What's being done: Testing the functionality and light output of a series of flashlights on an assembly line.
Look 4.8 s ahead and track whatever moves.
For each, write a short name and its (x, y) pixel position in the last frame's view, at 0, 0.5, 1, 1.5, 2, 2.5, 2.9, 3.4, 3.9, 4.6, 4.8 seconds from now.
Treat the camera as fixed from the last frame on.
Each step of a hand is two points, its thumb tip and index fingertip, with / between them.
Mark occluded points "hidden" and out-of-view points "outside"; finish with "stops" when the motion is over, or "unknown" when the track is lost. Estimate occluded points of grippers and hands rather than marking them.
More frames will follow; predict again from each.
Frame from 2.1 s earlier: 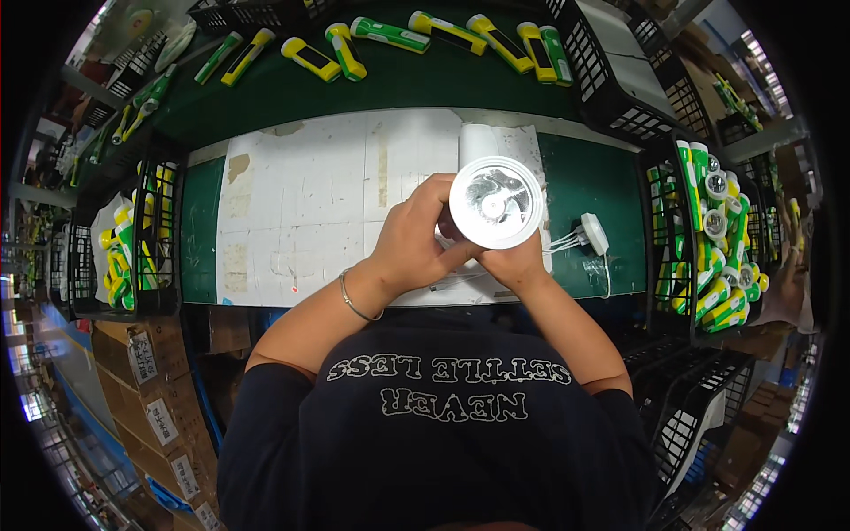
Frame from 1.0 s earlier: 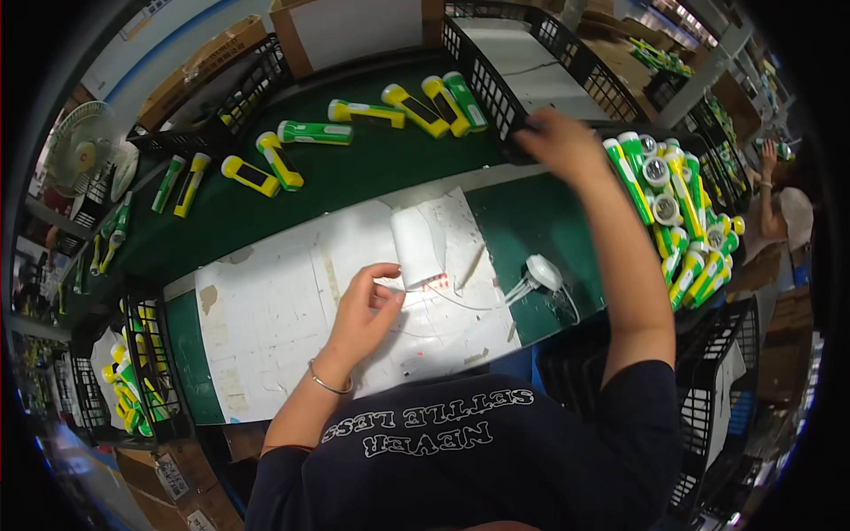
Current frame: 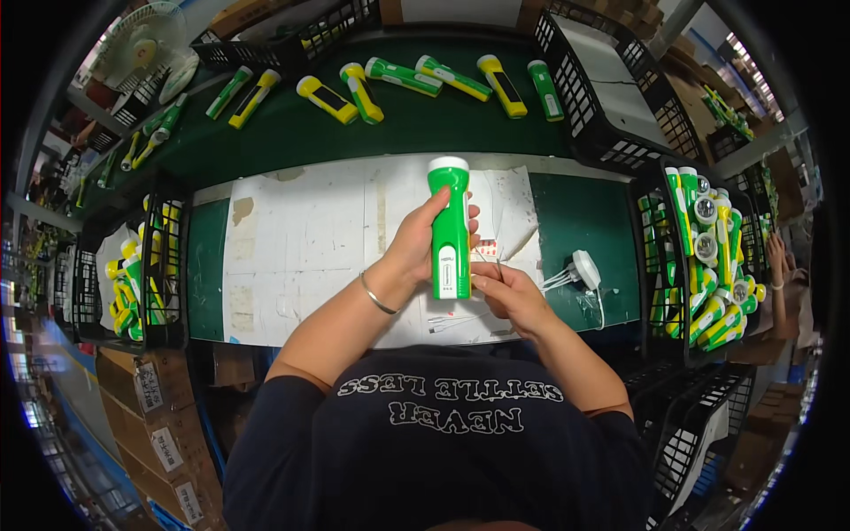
green and yellow flashlight: (449, 228) (435, 248) (441, 248) (426, 239) (422, 273) (430, 274) (409, 266) (437, 249) (442, 240) (441, 249) (460, 213)
white multi-head charging cable: (547, 284) (547, 284) (547, 284) (547, 284) (547, 284) (547, 284) (465, 297) (481, 270) (482, 271) (496, 293) (496, 293)
left hand: (443, 189)/(465, 196) (432, 206)/(457, 219) (448, 214)/(456, 217) (397, 194)/(441, 207) (447, 252)/(446, 242) (379, 302)/(379, 276) (415, 302)/(409, 259) (442, 285)/(427, 242) (438, 275)/(425, 230) (461, 298)/(460, 237) (435, 271)/(425, 218)
right hand: (477, 279)/(460, 277) (478, 284)/(463, 278) (470, 278)/(476, 277) (432, 330)/(463, 324) (478, 234)/(484, 242) (488, 285)/(479, 231) (444, 286)/(447, 262) (462, 258)/(461, 259) (461, 252)/(464, 262) (453, 309)/(460, 259) (479, 291)/(491, 273)

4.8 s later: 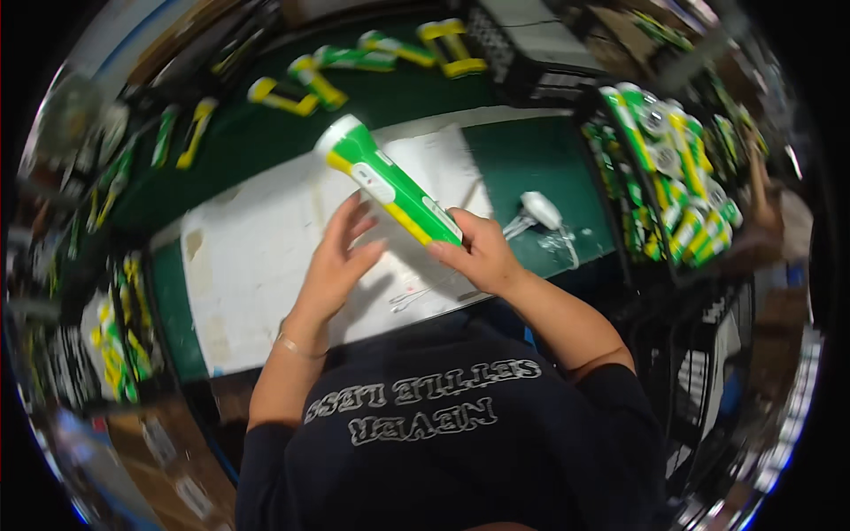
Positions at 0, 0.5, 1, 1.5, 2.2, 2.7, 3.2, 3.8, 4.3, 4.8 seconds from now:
green and yellow flashlight: (389, 183) (697, 175) (699, 206) (689, 207) stops
green and yellow flashlight: (317, 82) (317, 82) (336, 72) (319, 73) (316, 146) (347, 212) (358, 226) (391, 277) (406, 277) (395, 255)
green and yellow flashlight: (282, 97) (282, 97) (282, 97) (285, 81) (225, 153) stops
left hand: (380, 249)/(361, 198) (366, 232)/(363, 201) (357, 102)/(337, 81) (349, 94)/(335, 79) (303, 141)/(333, 140) (343, 183)/(367, 184) (356, 194)/(380, 198) (376, 195)/(404, 186) (418, 209)/(426, 200) (396, 220)/(409, 218)
right hand: (431, 259)/(443, 237) (682, 205)/(696, 221) (690, 218)/(704, 217) (619, 191)/(622, 182) (534, 202)/(534, 190) (448, 263)/(447, 247) (442, 251)/(437, 251) (410, 324)/(397, 326) (405, 323)/(406, 324) (404, 293)/(403, 304)

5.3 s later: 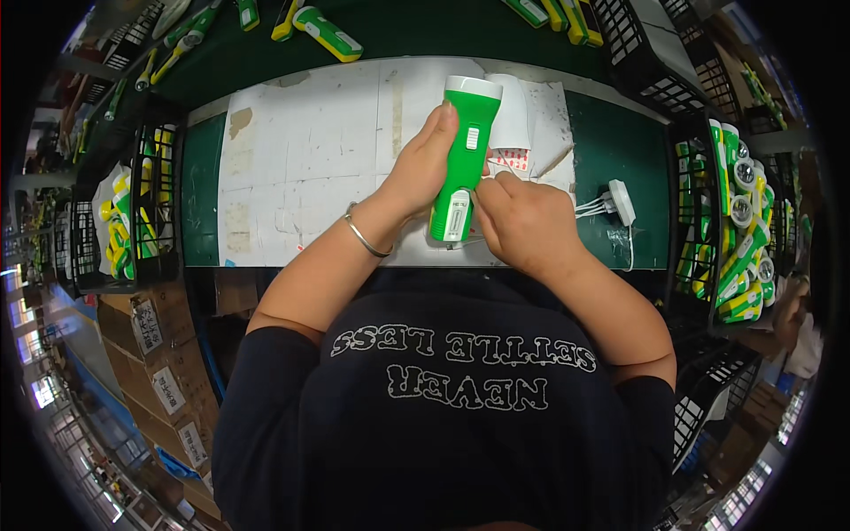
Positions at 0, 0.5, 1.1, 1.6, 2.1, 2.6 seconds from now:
green and yellow flashlight: (464, 159) (454, 155) (456, 171) (426, 163) (459, 161) (466, 145)
white multi-head charging cable: (588, 208) (588, 208) (588, 208) (502, 202) (520, 177) (524, 177)
left hand: (442, 105)/(479, 129) (461, 116)/(469, 112) (391, 202)/(401, 168) (432, 200)/(418, 161) (462, 203)/(448, 160) (453, 177)/(437, 135)
right hand: (482, 210)/(488, 204) (459, 189)/(497, 193) (521, 201)/(519, 133) (459, 186)/(467, 169) (488, 168)/(483, 167) (489, 165)/(486, 166)

